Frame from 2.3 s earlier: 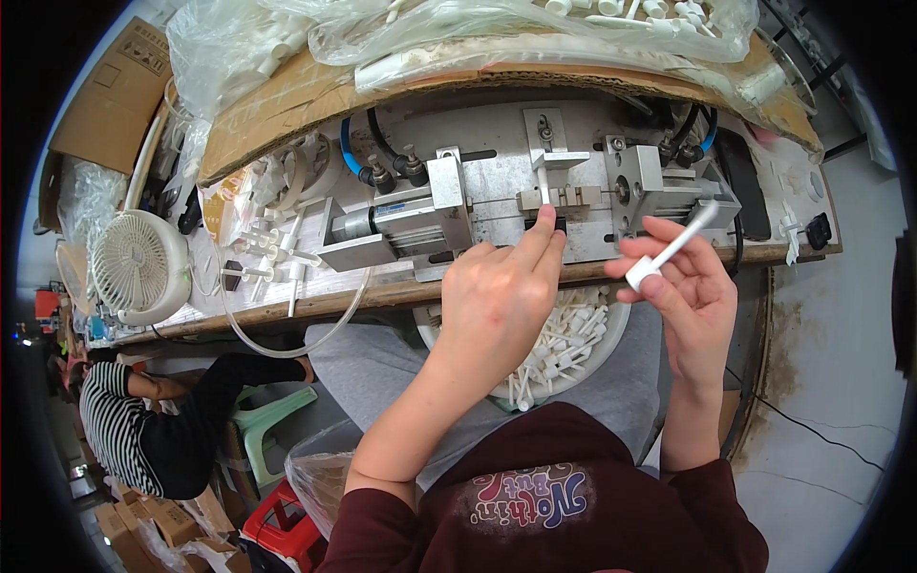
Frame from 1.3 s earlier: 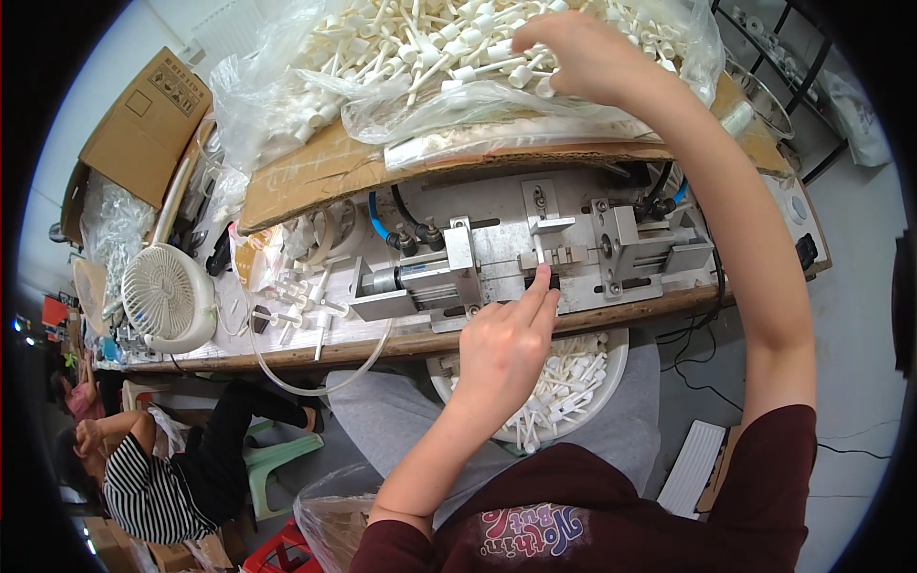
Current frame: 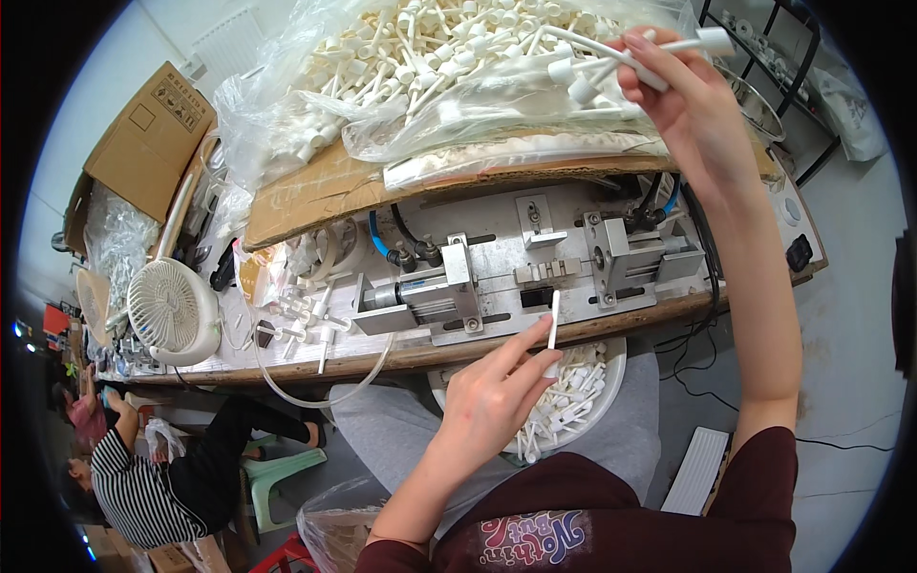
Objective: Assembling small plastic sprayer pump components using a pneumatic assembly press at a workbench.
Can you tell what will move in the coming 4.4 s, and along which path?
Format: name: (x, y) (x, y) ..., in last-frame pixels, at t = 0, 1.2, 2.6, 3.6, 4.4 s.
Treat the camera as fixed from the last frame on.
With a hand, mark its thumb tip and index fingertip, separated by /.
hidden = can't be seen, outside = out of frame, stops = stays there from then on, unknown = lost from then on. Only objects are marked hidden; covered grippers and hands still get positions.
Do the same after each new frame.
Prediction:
bunch of white plastic nozzle tubes: (630, 59) (593, 330) (496, 369) (520, 344) (486, 354)
left hand: (549, 383)/(552, 357) (536, 345)/(561, 323) (466, 345)/(500, 358) (498, 334)/(529, 343) (465, 351)/(499, 356)
right hand: (643, 43)/(620, 40) (610, 322)/(607, 301) (559, 337)/(549, 313) (543, 404)/(527, 383) (564, 334)/(545, 306)

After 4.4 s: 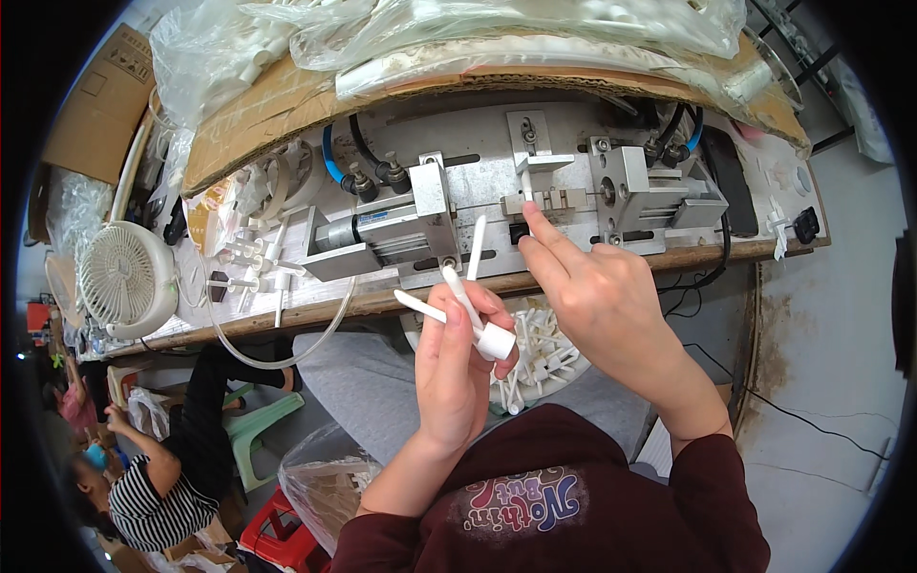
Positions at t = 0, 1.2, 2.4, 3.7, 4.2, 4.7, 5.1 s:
white plastic nozzle tube: hidden hidden (499, 287) (529, 200) hidden hidden hidden
round white basin of plastic parts: (527, 351) (527, 351) (527, 351) (527, 351) (527, 351) (522, 341) (517, 332)
left hand: (441, 301)/(483, 306) (488, 348)/(478, 258) (532, 349)/(508, 308) (537, 271)/(539, 240) (455, 347)/(448, 339) (431, 339)/(410, 301) (422, 340)/(409, 299)
right hand: (561, 280)/(539, 245) (555, 281)/(544, 255) (563, 284)/(551, 253) (547, 371)/(544, 349) (510, 403)/(487, 390) (495, 361)/(481, 350) (497, 397)/(479, 391)

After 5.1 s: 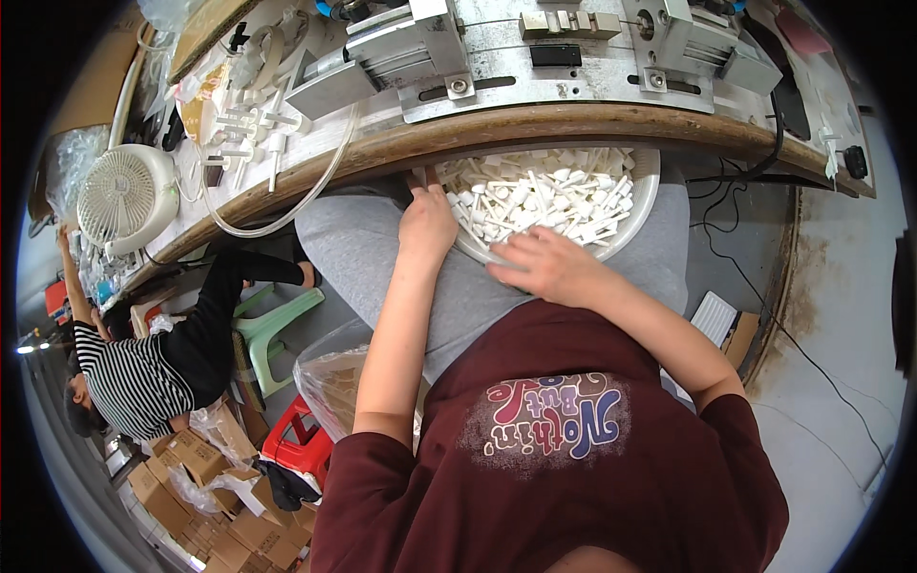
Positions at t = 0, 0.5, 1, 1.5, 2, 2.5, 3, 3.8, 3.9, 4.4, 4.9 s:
white plastic nozzle tube: hidden hidden hidden hidden hidden hidden hidden (476, 35) (484, 48) (485, 34) (523, 66)
white plastic nozzle tube: hidden hidden hidden hidden hidden hidden hidden (574, 63) (556, 50) (551, 32) hidden
round white basin of plastic parts: (545, 193) (540, 204) (533, 208) (554, 174) stops
left hand: (440, 212)/(425, 168) (433, 189)/(428, 165) (458, 216)/(436, 187) unknown
right hand: (520, 273)/(501, 264) (552, 230)/(554, 195) (618, 172)/(620, 130) outside unknown

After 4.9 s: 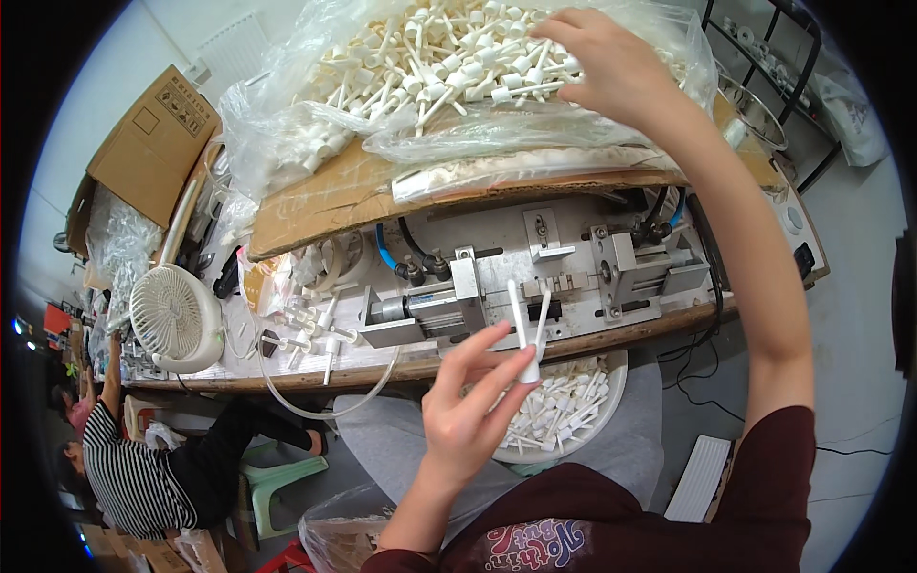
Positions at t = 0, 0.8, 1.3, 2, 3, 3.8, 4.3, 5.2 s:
white plastic nozzle tube: (521, 329) (545, 326) (542, 278) (550, 307) hidden hidden hidden hidden
round white basin of plastic parts: (547, 401) (547, 401) (547, 401) (547, 405) (528, 396) (532, 393) (541, 400) (541, 400)
left hand: (528, 382)/(527, 351) (547, 376)/(550, 347) (549, 343)/(551, 318) (561, 353)/(557, 329) (521, 480)/(518, 459) (452, 406)/(421, 385) (503, 424)/(491, 389) (512, 435)/(507, 403)
right hand: (560, 80)/(534, 36) (542, 114)/(485, 76) (568, 157)/(554, 109) (567, 460)/(562, 453) (547, 456)/(540, 446) (556, 452)/(551, 441) (574, 268)/(577, 260) (535, 48)/(547, 46)

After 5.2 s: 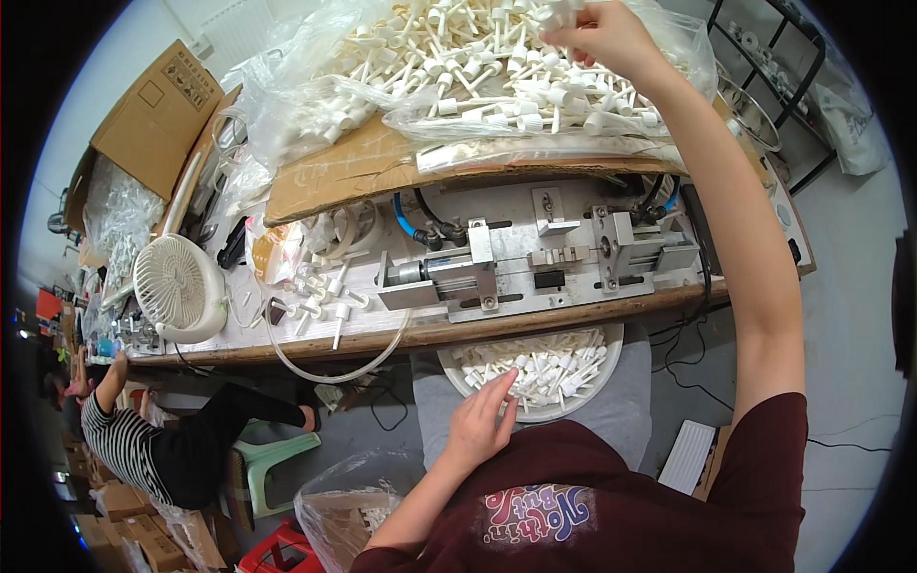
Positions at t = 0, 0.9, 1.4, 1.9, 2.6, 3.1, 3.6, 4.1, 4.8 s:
white plastic nozzle tube: hidden (544, 285) (548, 258) (551, 268) hidden hidden hidden hidden hidden
white plastic nozzle tube: hidden (610, 314) (611, 330) (606, 327) (547, 258) (547, 258) (564, 370) hidden hidden
white plastic nozzle tube: hidden (627, 311) (628, 329) (626, 329) (633, 314) (603, 293) (550, 273) (548, 263) hidden
left hand: (513, 401)/(511, 369) (555, 323)/(550, 296) (556, 311)/(555, 287) (572, 333)/(572, 298) (554, 310)/(557, 286) (554, 308)/(557, 286) (561, 401)/(565, 379) (581, 401)/(575, 362) (559, 417)/(570, 370)
right hand: (551, 41)/(561, 40) (599, 298)/(596, 272) (603, 315)/(602, 289) (607, 316)/(608, 292) (596, 342)/(626, 270) (583, 336)/(599, 307) (557, 317)/(560, 297) (559, 306)/(567, 304) (529, 107)/(506, 89)

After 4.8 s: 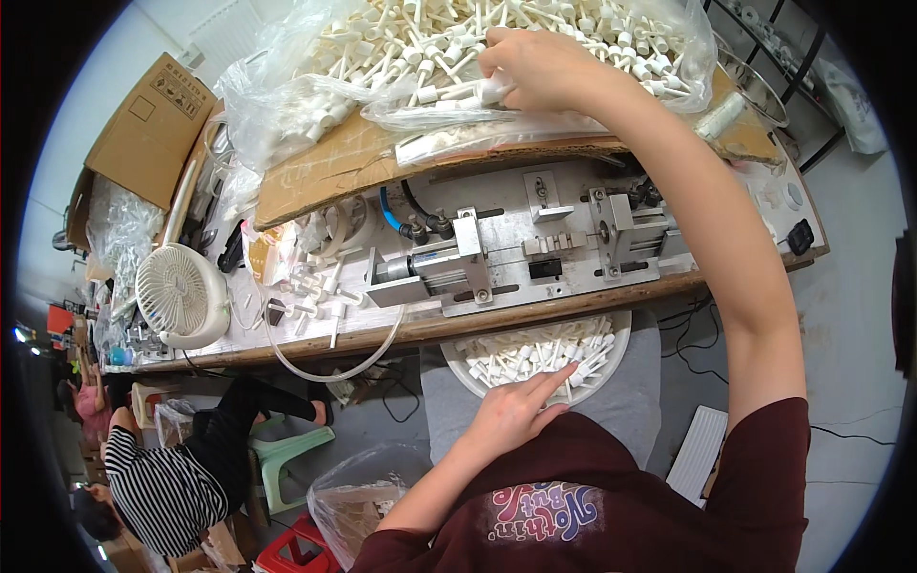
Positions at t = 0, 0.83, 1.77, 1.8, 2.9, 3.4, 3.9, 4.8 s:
bunch of white plastic nozzle tubes: (494, 89) (555, 284) (531, 337) (530, 337) (491, 327) (561, 356) hidden hidden
white plastic nozzle tube: hidden hidden (566, 269) (568, 263) (545, 243) hidden hidden hidden
white plastic nozzle tube: hidden hidden hidden hidden hidden hidden (570, 305) (545, 254)
white plastic nozzle tube: hidden hidden hidden hidden hidden hidden (471, 319) (500, 334)
left hand: (563, 411)/(574, 362) (499, 277)/(555, 252) (516, 305)/(538, 313) (517, 308)/(539, 317) (487, 333)/(517, 336) (552, 368)/(543, 364) (480, 327)/(499, 328) (454, 324)/(512, 328)
right hand: (517, 88)/(492, 71) (541, 273)/(536, 242) (570, 314)/(573, 288) (572, 308)/(576, 282) (564, 302)/(565, 290) (585, 362)/(573, 342) (575, 351)/(585, 319) (554, 300)/(565, 290)

